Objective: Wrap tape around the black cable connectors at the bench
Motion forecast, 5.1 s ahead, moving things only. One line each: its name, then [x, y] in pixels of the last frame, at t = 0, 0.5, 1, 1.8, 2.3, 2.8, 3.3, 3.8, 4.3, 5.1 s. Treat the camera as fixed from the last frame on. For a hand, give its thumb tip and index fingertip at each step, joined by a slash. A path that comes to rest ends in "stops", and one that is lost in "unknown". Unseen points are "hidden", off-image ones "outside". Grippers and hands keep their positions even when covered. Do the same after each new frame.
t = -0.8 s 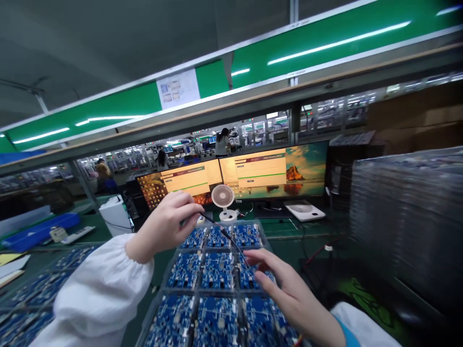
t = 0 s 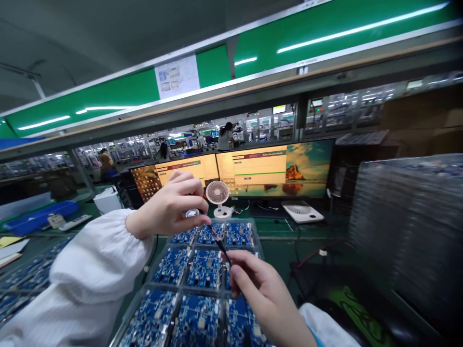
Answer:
black cable with connectors: [222, 248] [220, 230] [244, 243] [247, 253] [242, 258] [239, 257] [239, 260] [236, 261] stops
left hand: [213, 219]/[205, 215] [216, 196]/[210, 199] [234, 215]/[234, 219] [224, 251]/[234, 254] [229, 251]/[235, 257] [227, 251]/[227, 263] [214, 253]/[215, 270] [222, 254]/[225, 269] [220, 256]/[220, 270] [216, 251]/[224, 258]
right hand: [229, 263]/[220, 259] [225, 262]/[218, 257] [243, 253]/[229, 249] [236, 267]/[221, 257] [237, 276]/[223, 267] [236, 274]/[224, 275] [233, 276]/[218, 274] [231, 278]/[218, 275] [227, 280]/[216, 286] [227, 274]/[218, 281]

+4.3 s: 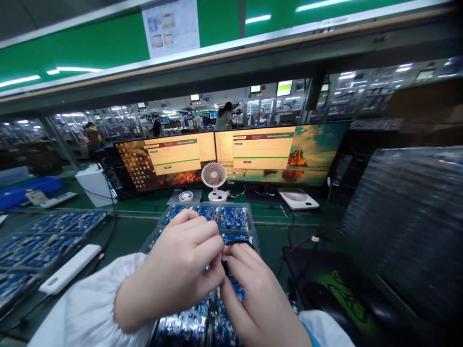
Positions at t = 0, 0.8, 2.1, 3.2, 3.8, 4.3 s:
black cable with connectors: [230, 253] [230, 250] [235, 243] [234, 244] [235, 251] [243, 257]
left hand: [216, 247]/[216, 264] [212, 242]/[221, 250] [200, 252]/[204, 272] [224, 270]/[228, 278] [228, 274]/[239, 265] [233, 283]/[242, 282]
right hand: [222, 273]/[210, 279] [224, 267]/[213, 274] [226, 261]/[219, 270] [218, 278]/[217, 273] [215, 290]/[201, 282] [221, 295]/[201, 276]

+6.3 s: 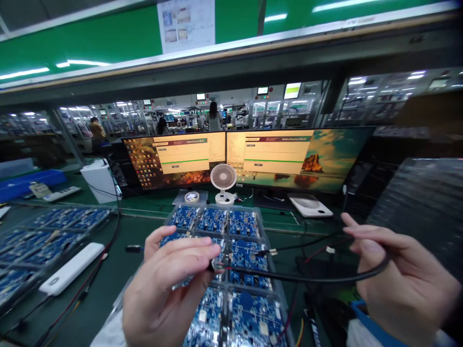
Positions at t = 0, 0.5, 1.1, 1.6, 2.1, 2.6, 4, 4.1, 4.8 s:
black cable with connectors: [318, 280] [249, 263] [248, 278] [251, 281] [252, 280] [259, 256] [258, 253] [259, 253] [235, 197]
left hand: [201, 260]/[209, 263] [221, 262]/[234, 270] [228, 276]/[230, 245] [230, 276]/[229, 248] [233, 275]/[228, 249] [205, 256]/[217, 251] [210, 259]/[230, 252] [210, 258]/[229, 250] [172, 223]/[168, 227]
right hand: [356, 236]/[350, 238] [269, 279]/[260, 263] [258, 278]/[252, 275] [261, 292]/[253, 280] [268, 289]/[258, 280] [293, 258]/[281, 253] [289, 252]/[275, 247] [287, 252]/[273, 248] [288, 230]/[284, 235]

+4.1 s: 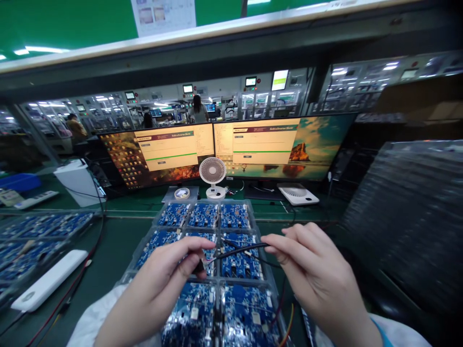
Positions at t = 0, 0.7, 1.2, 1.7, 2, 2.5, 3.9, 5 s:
black cable with connectors: [246, 248] [220, 191] [203, 160] [208, 159] [200, 145] [174, 171] [162, 219] [151, 179]
left hand: [195, 258]/[214, 248] [147, 224]/[143, 229] [131, 217]/[132, 216] [187, 229]/[198, 222] [201, 229]/[208, 223] [207, 235]/[213, 222] [149, 222]/[144, 198] [173, 229]/[176, 198]
right hand: [275, 244]/[261, 241] [277, 221]/[273, 225] [259, 225]/[251, 206] [252, 231]/[245, 209] [241, 242]/[232, 223] [215, 259]/[207, 238] [206, 268]/[200, 263] [216, 249]/[213, 245]

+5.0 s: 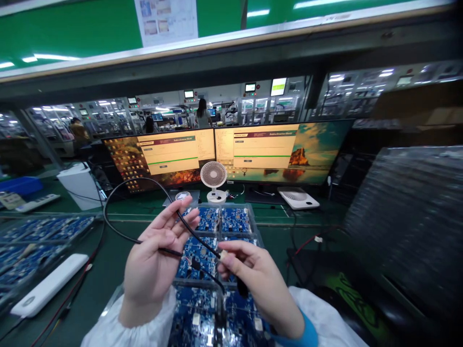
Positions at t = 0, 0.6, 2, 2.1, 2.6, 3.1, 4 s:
black cable with connectors: [156, 183] [156, 186] [168, 180] [168, 182] [172, 181] [152, 194] [151, 201]
left hand: [177, 232]/[180, 202] [173, 229]/[178, 200] [215, 255]/[212, 210] [219, 249]/[212, 211] [236, 258]/[234, 224] [186, 221]/[179, 200] [166, 222]/[154, 192]
right hand: [219, 252]/[216, 248] [215, 272]/[212, 245] [229, 247]/[230, 246] [227, 249]/[232, 251] [236, 247]/[241, 252] [212, 280]/[210, 255] [225, 261]/[221, 259]

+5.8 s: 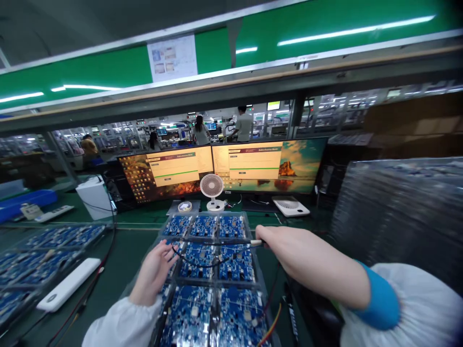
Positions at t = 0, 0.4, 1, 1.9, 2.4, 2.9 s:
black cable with connectors: [213, 244] [227, 256] [221, 250] [218, 278] [209, 278] [208, 266]
left hand: [174, 244]/[169, 238] [228, 267]/[231, 252] [179, 264]/[179, 277] [156, 210]/[166, 194] [167, 199]/[178, 192] [185, 211]/[189, 186]
right hand: [275, 241]/[260, 245] [250, 247]/[237, 238] [265, 227]/[248, 223] [277, 271]/[259, 249] [257, 283]/[238, 254] [251, 279]/[239, 258]

